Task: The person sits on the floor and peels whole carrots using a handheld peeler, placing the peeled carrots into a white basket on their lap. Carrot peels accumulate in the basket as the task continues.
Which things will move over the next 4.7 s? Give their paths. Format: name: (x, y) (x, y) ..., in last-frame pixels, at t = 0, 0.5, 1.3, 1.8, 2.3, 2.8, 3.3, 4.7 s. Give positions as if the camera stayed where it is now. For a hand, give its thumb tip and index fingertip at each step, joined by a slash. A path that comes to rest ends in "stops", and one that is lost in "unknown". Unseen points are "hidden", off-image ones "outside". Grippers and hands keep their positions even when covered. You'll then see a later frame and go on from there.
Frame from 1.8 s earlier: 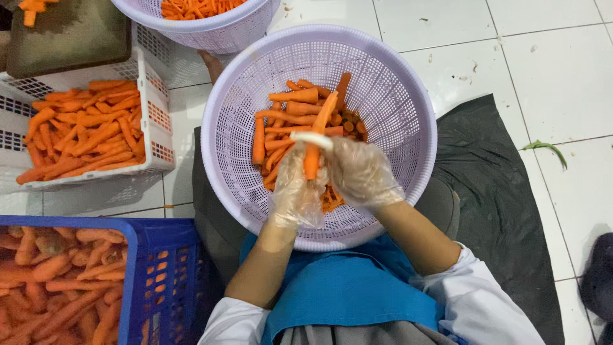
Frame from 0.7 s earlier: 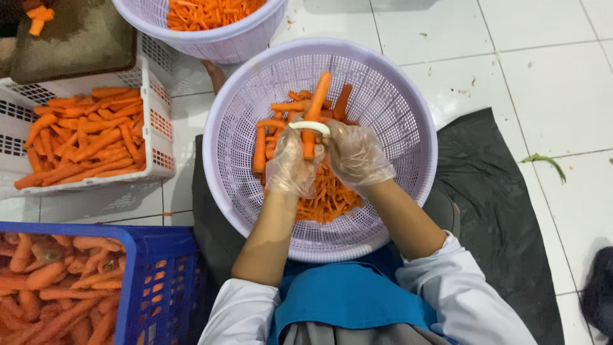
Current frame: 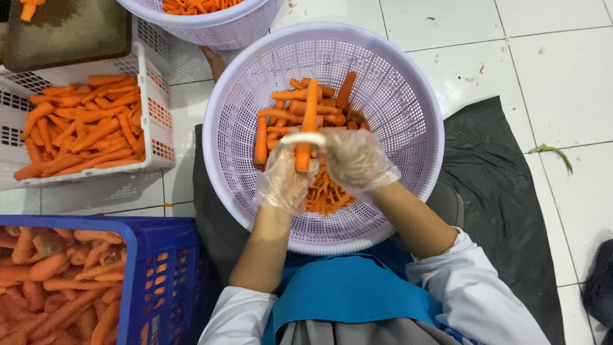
white handheld peeler: (306, 139) (351, 86) (317, 136) (320, 133) (362, 87) (362, 72) (329, 91) (322, 92)
slightly curved carrot: (307, 126) (312, 139) (313, 139) (311, 140) (311, 135) (335, 147) (319, 126) (306, 111)
left hand: (288, 127)/(308, 130) (296, 137)/(310, 140) (300, 137)/(312, 136) (299, 133)/(316, 133) (308, 137)/(320, 129) (316, 137)/(326, 127) (303, 115)/(320, 130) (292, 103)/(310, 111)
right hand: (327, 129)/(322, 133) (355, 110)/(362, 112) (330, 139)/(336, 141) (338, 123)/(329, 127) (351, 113)/(345, 105) (349, 113)/(346, 112) (342, 108)/(347, 116) (333, 103)/(344, 106)

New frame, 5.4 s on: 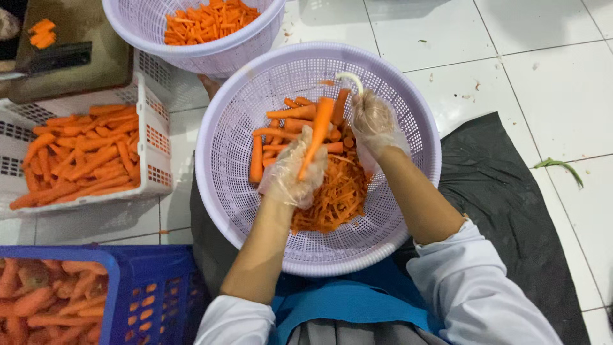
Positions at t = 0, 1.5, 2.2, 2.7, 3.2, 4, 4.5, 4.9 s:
white handheld peeler: (352, 81) (351, 80) (324, 100) (310, 115) (354, 76) (362, 77) (354, 84) (309, 111)
slightly curved carrot: (318, 135) (313, 139) (304, 129) (308, 125) (323, 135) (320, 121) (327, 121) (307, 122)
left hand: (303, 131)/(324, 133) (308, 129)/(323, 127) (292, 127)/(305, 125) (292, 124)/(313, 134) (317, 133)/(333, 139) (318, 131)/(321, 130) (320, 132)/(331, 131) (293, 125)/(306, 132)
right hand: (352, 95)/(350, 107) (353, 94)/(347, 103) (342, 107)/(338, 124) (324, 124)/(326, 128) (359, 89)/(356, 99) (360, 89)/(360, 101) (357, 92)/(360, 104) (322, 116)/(325, 119)

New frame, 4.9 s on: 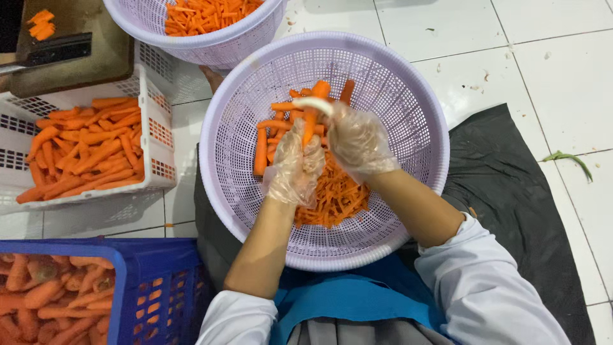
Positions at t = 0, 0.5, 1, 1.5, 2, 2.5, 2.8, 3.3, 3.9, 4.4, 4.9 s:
white handheld peeler: (315, 104) (318, 105) (364, 69) (320, 100) (353, 69) (318, 100) (322, 94) (340, 95) (344, 102) (358, 83) (308, 113)
slightly curved carrot: (312, 116) (311, 115) (327, 117) (304, 137) (309, 131) (307, 136) (309, 133) (328, 139) hidden hidden hidden
left hand: (298, 119)/(311, 126) (296, 117)/(313, 123) (311, 124)/(335, 125) (293, 120)/(311, 120) (293, 125)/(317, 124) (295, 119)/(306, 144) (295, 118)/(306, 145) (333, 149)/(324, 138) (116, 65)/(92, 49) (308, 128)/(300, 127) (286, 118)/(299, 117)
right hand: (328, 110)/(331, 113) (334, 111)/(335, 112) (362, 80)/(347, 92) (337, 114)/(331, 121) (356, 89)/(352, 102) (331, 111)/(337, 111) (334, 109)/(341, 113) (333, 120)/(335, 121) (345, 121)/(350, 124) (360, 102)/(360, 106) (321, 123)/(328, 129)

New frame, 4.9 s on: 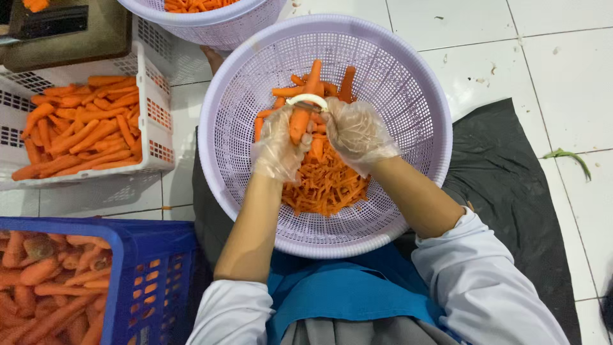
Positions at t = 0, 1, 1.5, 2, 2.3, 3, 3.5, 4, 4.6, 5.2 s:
white handheld peeler: (309, 100) (359, 69) (320, 86) (301, 111) (350, 73) (354, 66) (342, 71) (314, 93) (309, 99) (316, 90)
thick tapered carrot: (306, 102) (315, 118) (305, 125) (301, 118) (312, 120) (307, 117) (311, 125) (301, 131) (299, 132) (296, 134)
left hand: (288, 105)/(301, 104) (293, 117)/(319, 120) (291, 117)/(305, 117) (286, 118)/(301, 115) (293, 114)/(313, 113) (289, 114)/(306, 116) (294, 120)/(312, 121) (293, 119)/(306, 118) stops
right hand: (323, 110)/(330, 118) (364, 81)/(359, 96) (334, 97)/(339, 99) (307, 112)/(309, 111) (353, 86)/(354, 94) (356, 88)/(358, 102) (354, 93)/(362, 90) (331, 102)/(339, 105) (323, 104)/(332, 109) (334, 99)/(318, 81)

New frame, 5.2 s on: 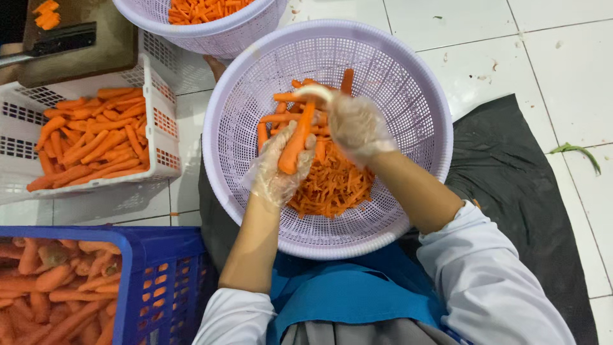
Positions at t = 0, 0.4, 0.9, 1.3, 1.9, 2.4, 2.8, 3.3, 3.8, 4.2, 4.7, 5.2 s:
white handheld peeler: (316, 93) (316, 102) (375, 60) (338, 77) (292, 127) (300, 114) (338, 73) (299, 119) (344, 76) (296, 124) (300, 115) (306, 115)
thick tapered carrot: (298, 136) (292, 119) (334, 124) (313, 137) (292, 131) (301, 137) (306, 138) (297, 135) (320, 145) (297, 135) (302, 134) (302, 131)
left hand: (290, 122)/(311, 122) (298, 118)/(292, 104) (305, 137)/(321, 108) (305, 110)/(326, 115) (274, 108)/(302, 121) (287, 116)/(303, 113) (293, 116)/(316, 117) (279, 113)/(306, 118) (302, 120)/(324, 129) (281, 112)/(297, 115) (288, 114)/(311, 120) (286, 108)/(314, 114)
right hand: (333, 101)/(318, 84) (334, 91)/(306, 115) (347, 90)/(357, 86) (334, 93)/(325, 98) (306, 137)/(318, 134) (311, 126)/(324, 127) (347, 94)/(350, 98) (313, 126)/(319, 129) (320, 98)/(322, 103) (316, 129)/(314, 129) (312, 124)/(324, 123) (322, 116)/(328, 117)

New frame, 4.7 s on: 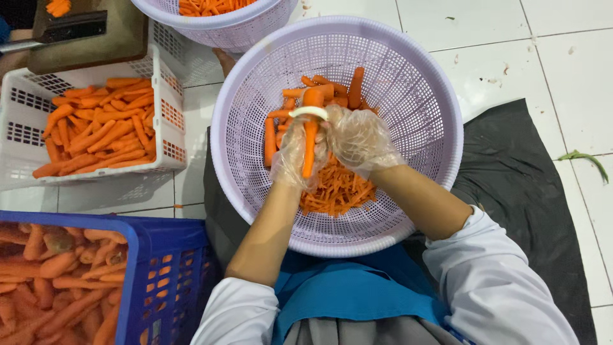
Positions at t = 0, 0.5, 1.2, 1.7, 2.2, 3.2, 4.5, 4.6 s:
white handheld peeler: (310, 112) (316, 112) (371, 60) (333, 82) (311, 116) (322, 96) (358, 68) (333, 89)
left hand: (297, 111)/(320, 117) (295, 105)/(324, 112) (309, 109)/(333, 126) (304, 114)/(328, 118) (295, 110)/(319, 122) (299, 114)/(318, 133) (307, 114)/(329, 121) (302, 112)/(321, 117)
right hand: (322, 122)/(333, 121) (333, 113)/(338, 115) (372, 79)/(371, 89) (348, 97)/(357, 102) (327, 118)/(333, 116) (336, 108)/(342, 111) (359, 87)/(364, 87) (344, 103)/(347, 109)

